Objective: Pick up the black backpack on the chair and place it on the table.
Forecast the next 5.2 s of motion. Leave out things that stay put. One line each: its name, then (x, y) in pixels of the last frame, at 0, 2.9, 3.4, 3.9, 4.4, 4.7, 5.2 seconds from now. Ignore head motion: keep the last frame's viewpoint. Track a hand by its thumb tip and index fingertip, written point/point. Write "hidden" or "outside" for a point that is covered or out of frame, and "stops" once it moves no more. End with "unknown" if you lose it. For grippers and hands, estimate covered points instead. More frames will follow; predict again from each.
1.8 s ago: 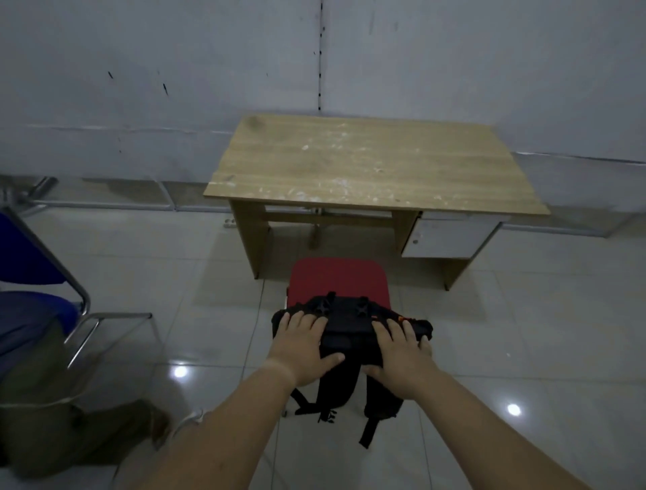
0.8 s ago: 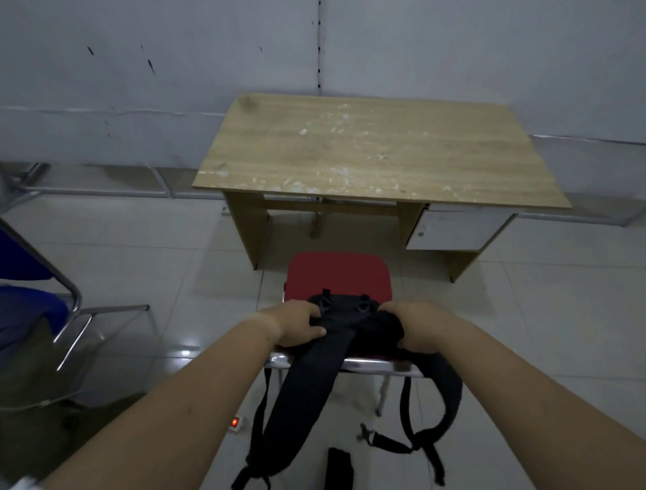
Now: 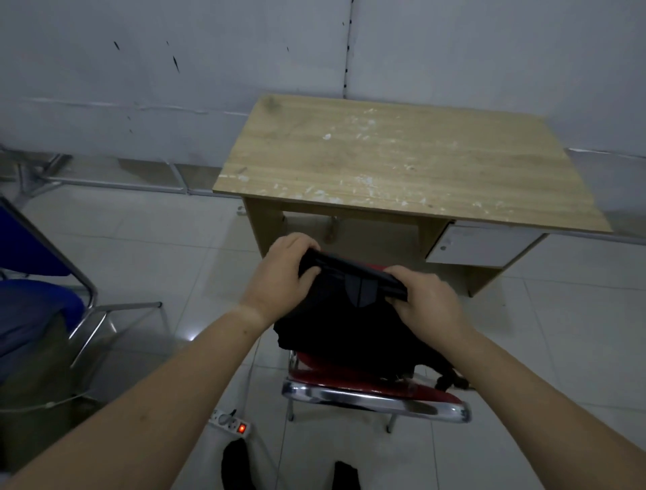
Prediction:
black backpack: (351, 318) hidden (285, 135) (304, 123) (299, 136) (299, 137) (288, 114)

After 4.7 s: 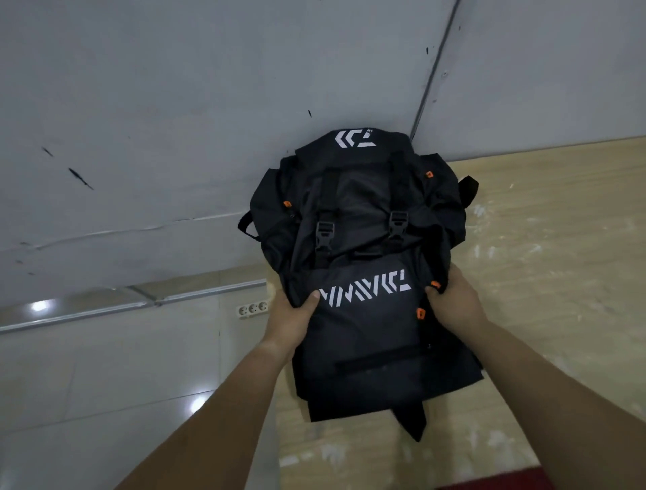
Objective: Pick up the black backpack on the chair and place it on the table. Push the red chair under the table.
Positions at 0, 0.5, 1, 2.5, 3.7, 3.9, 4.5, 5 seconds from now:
red chair with chrome frame: (505, 482) (505, 482) (505, 482) (505, 482) (482, 470) (469, 437) (448, 392) (449, 379)
left hand: (320, 291)/(308, 282) (334, 405)/(325, 374) outside unknown
right hand: (430, 289)/(438, 262) (504, 422)/(516, 347) outside unknown

